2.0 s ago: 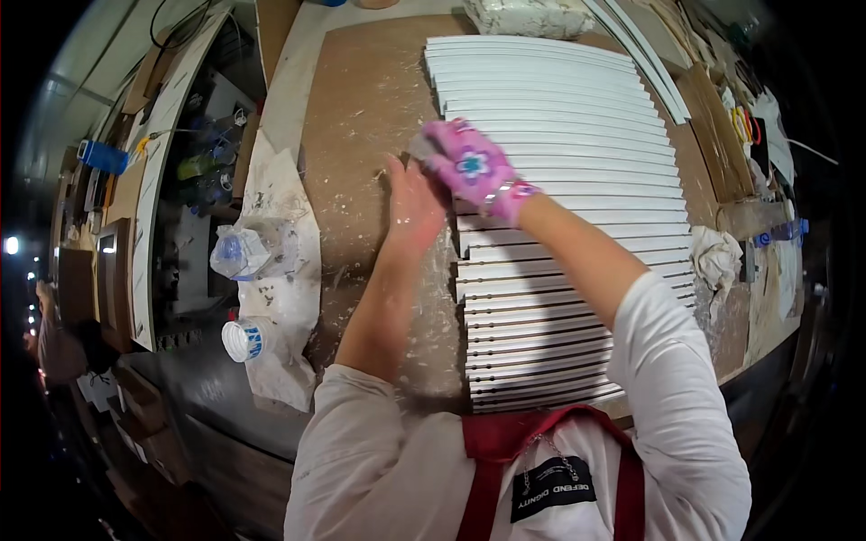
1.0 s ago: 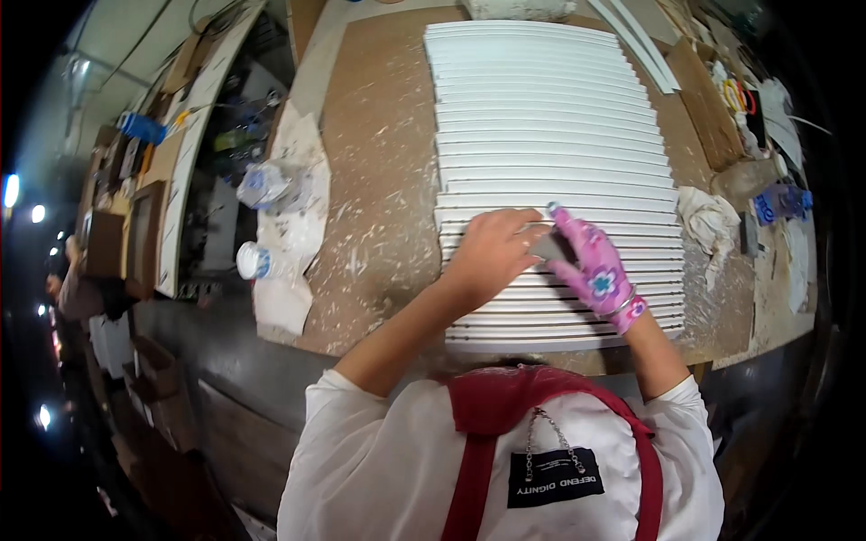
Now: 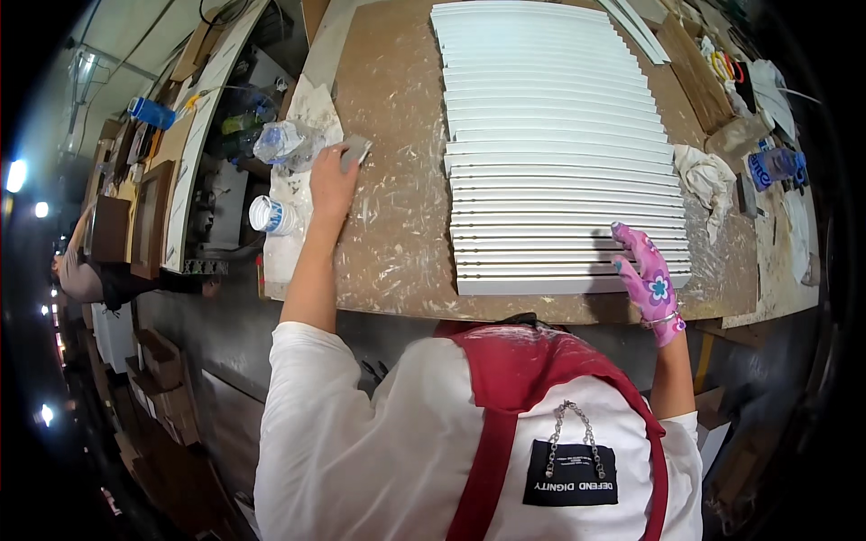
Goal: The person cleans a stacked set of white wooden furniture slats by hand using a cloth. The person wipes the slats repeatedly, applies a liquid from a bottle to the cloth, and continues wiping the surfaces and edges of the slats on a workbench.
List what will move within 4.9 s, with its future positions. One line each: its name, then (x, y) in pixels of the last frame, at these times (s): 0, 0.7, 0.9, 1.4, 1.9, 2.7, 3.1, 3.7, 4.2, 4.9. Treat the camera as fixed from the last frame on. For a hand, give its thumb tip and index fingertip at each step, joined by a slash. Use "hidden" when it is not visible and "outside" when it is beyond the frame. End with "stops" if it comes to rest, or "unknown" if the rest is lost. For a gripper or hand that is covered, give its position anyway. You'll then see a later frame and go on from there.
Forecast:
gray sanding sponge: (356, 150) (443, 274) (414, 250) (351, 244) (323, 222) (261, 191) (271, 203) (271, 199) (272, 203) (261, 191)
small metal putty scraper: hidden hidden hidden hidden hidden (241, 215) (249, 219) (269, 222) (279, 217) (246, 219)
left hand: (351, 163)/(344, 149) (435, 284)/(432, 262) (336, 234)/(334, 219) (265, 206)/(265, 194) (246, 214)/(245, 218) (220, 216)/(224, 221) (235, 241)/(240, 241) (258, 235)/(262, 237) (269, 238)/(273, 243) (232, 229)/(237, 235)
right hand: (617, 261)/(618, 228) (463, 281)/(446, 259) (444, 252)/(423, 235) (360, 241)/(356, 245) (333, 234)/(330, 218) (269, 206)/(264, 190) (277, 195)/(278, 202) (279, 190)/(277, 197) (277, 197)/(280, 201) (269, 196)/(264, 172)

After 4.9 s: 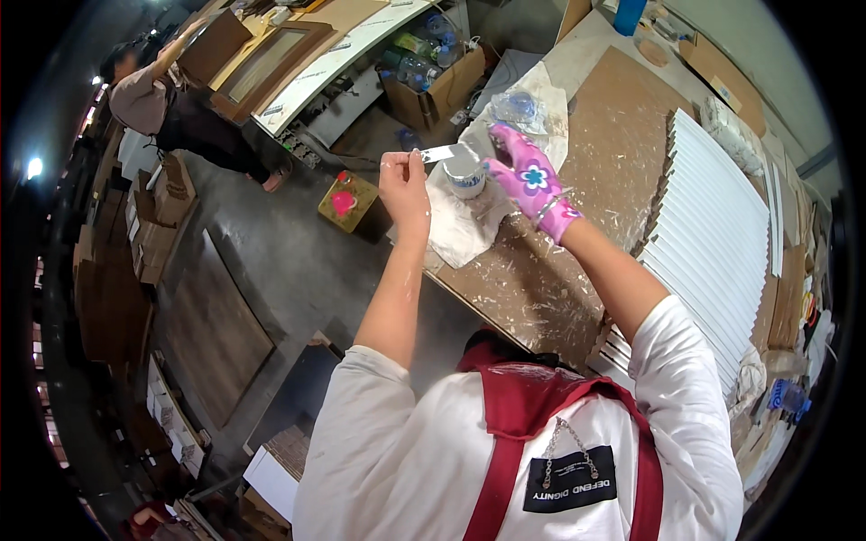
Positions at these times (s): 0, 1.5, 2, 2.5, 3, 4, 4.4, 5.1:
gray sanding sponge: (482, 145) (706, 245) (703, 209) (754, 268) (757, 313) (763, 274) (681, 201) (671, 173)
left hand: (414, 152)/(413, 162) (491, 168)/(492, 145) (616, 178)/(614, 148) (617, 186)/(615, 160) (608, 177)/(607, 155) stops
right hand: (491, 159)/(495, 130) (714, 258)/(711, 241) (700, 225)/(712, 204) (752, 274)/(754, 273) (756, 320)/(759, 311) (760, 283)/(771, 275) (685, 217)/(683, 213) (672, 184)/(668, 181)

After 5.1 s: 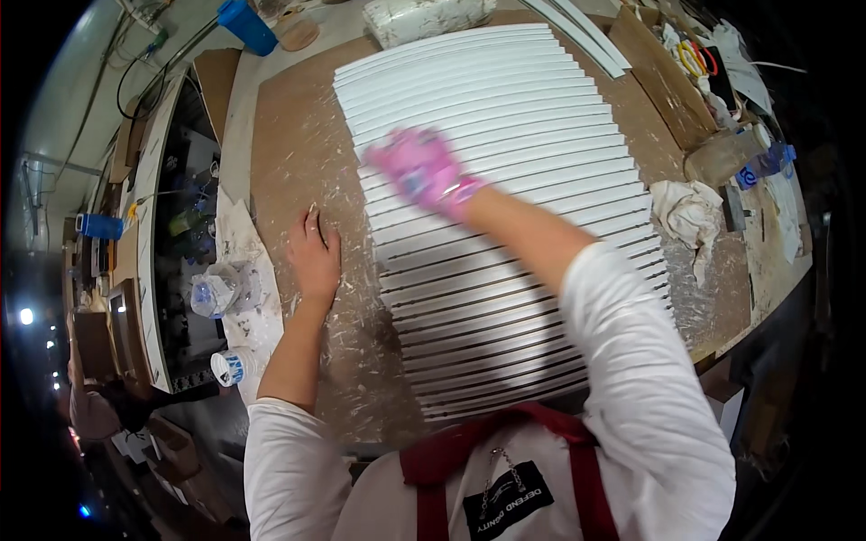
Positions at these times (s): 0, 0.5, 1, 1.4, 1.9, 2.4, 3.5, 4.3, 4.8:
gray sanding sponge: (372, 151) (351, 148) (509, 91) (587, 99) (493, 153) (577, 171) (511, 202) (360, 283) (434, 266)
right hand: (379, 166)/(382, 158) (367, 150)/(364, 146) (514, 94)/(515, 101) (593, 116)/(590, 92) (510, 165)/(491, 152) (578, 185)/(573, 165) (538, 217)/(524, 198) (384, 287)/(376, 286) (468, 270)/(456, 262)

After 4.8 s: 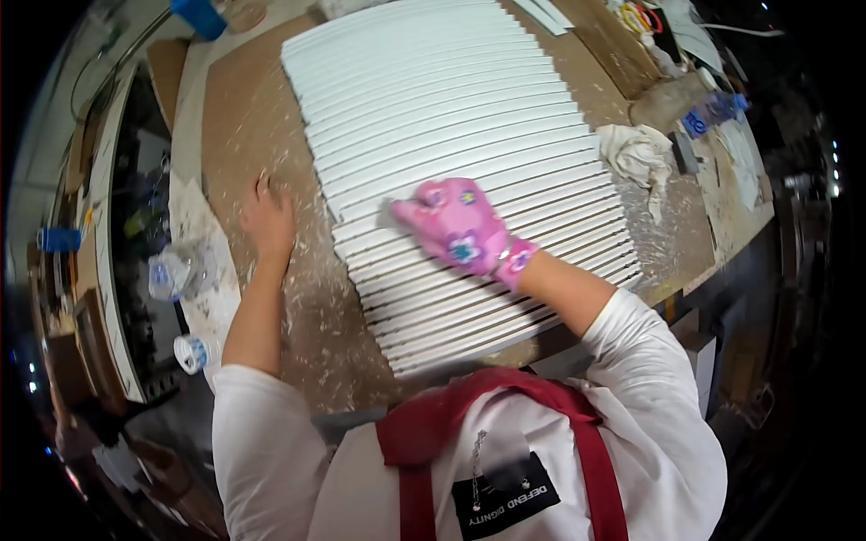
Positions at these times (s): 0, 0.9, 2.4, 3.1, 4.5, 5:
gray sanding sponge: (388, 211) (308, 96) (329, 31) outside (545, 75) (442, 129)
right hand: (423, 211)/(410, 205) (324, 101)/(321, 94) (346, 32)/(337, 31) outside (563, 85)/(563, 63) (461, 138)/(448, 130)

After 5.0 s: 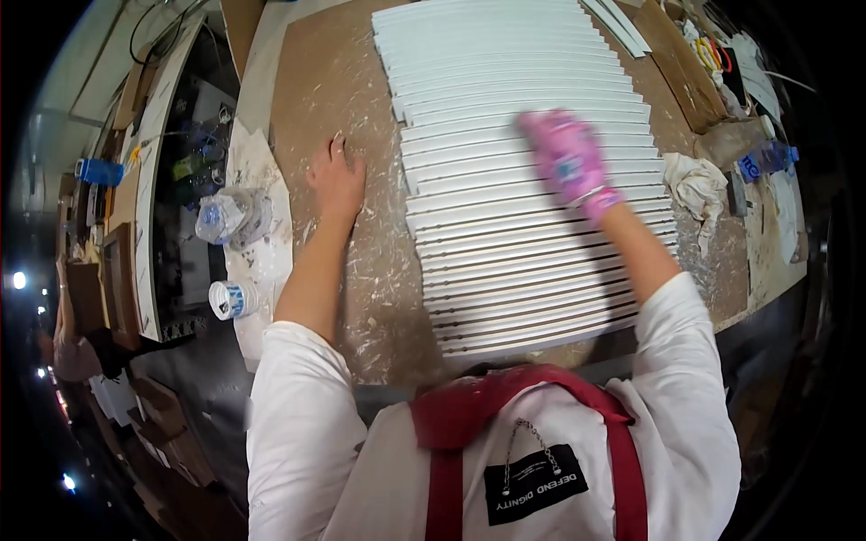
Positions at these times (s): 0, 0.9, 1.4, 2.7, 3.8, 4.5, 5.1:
gray sanding sponge: (520, 124) (461, 146) (653, 153) (652, 200) (518, 228) (586, 237) (435, 284)
left hand: (355, 159)/(339, 140) (356, 155)/(340, 137) (354, 155)/(338, 136) (370, 238)/(359, 212) (449, 342)/(409, 295) (450, 341)/(416, 293) (468, 343)/(424, 292)
right hand: (537, 136)/(526, 127) (475, 162)/(463, 150) (646, 157)/(644, 152) (638, 213)/(637, 192) (541, 239)/(544, 232) (601, 257)/(604, 241) (480, 290)/(464, 268)

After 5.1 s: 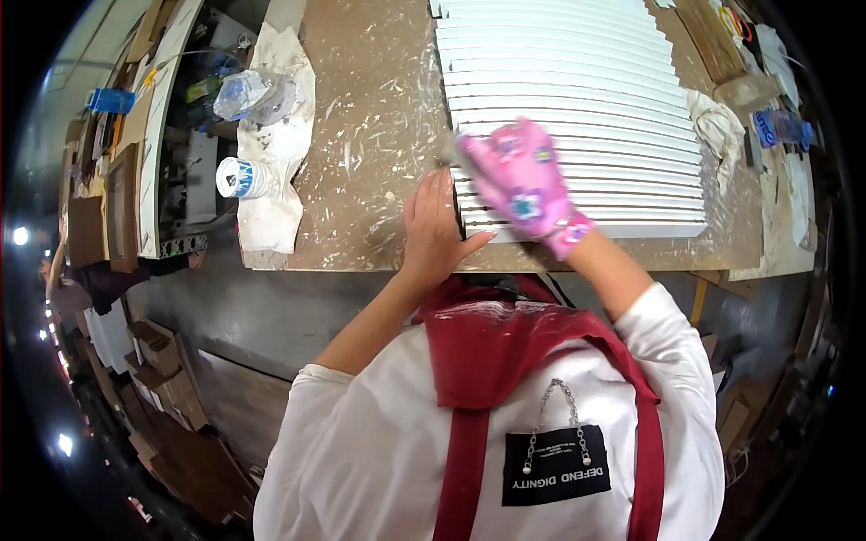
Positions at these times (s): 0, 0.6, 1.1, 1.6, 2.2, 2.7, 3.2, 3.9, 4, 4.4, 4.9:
gray sanding sponge: (457, 151) (619, 187) (389, 133) (304, 145) stops
crumpled white cloth: (716, 130) (716, 130) (716, 130) (716, 130) (712, 119) (608, 181) (585, 198) (611, 186) (679, 180) (707, 167) (560, 189)
left hand: (485, 237)/(443, 173) (472, 239)/(439, 176) (485, 238)/(446, 178) (479, 239)/(443, 178) (464, 236)/(424, 186) (536, 229)/(512, 160) (522, 225)/(515, 159) unknown
right hand: (504, 164)/(489, 136) (626, 210)/(625, 194) (415, 145)/(416, 109) (488, 89)/(474, 61) (721, 127)/(723, 113) (601, 223)/(594, 198) (569, 246)/(554, 228) (615, 236)/(613, 210) (674, 216)/(679, 194) (698, 211)/(693, 164) (634, 220)/(643, 172)

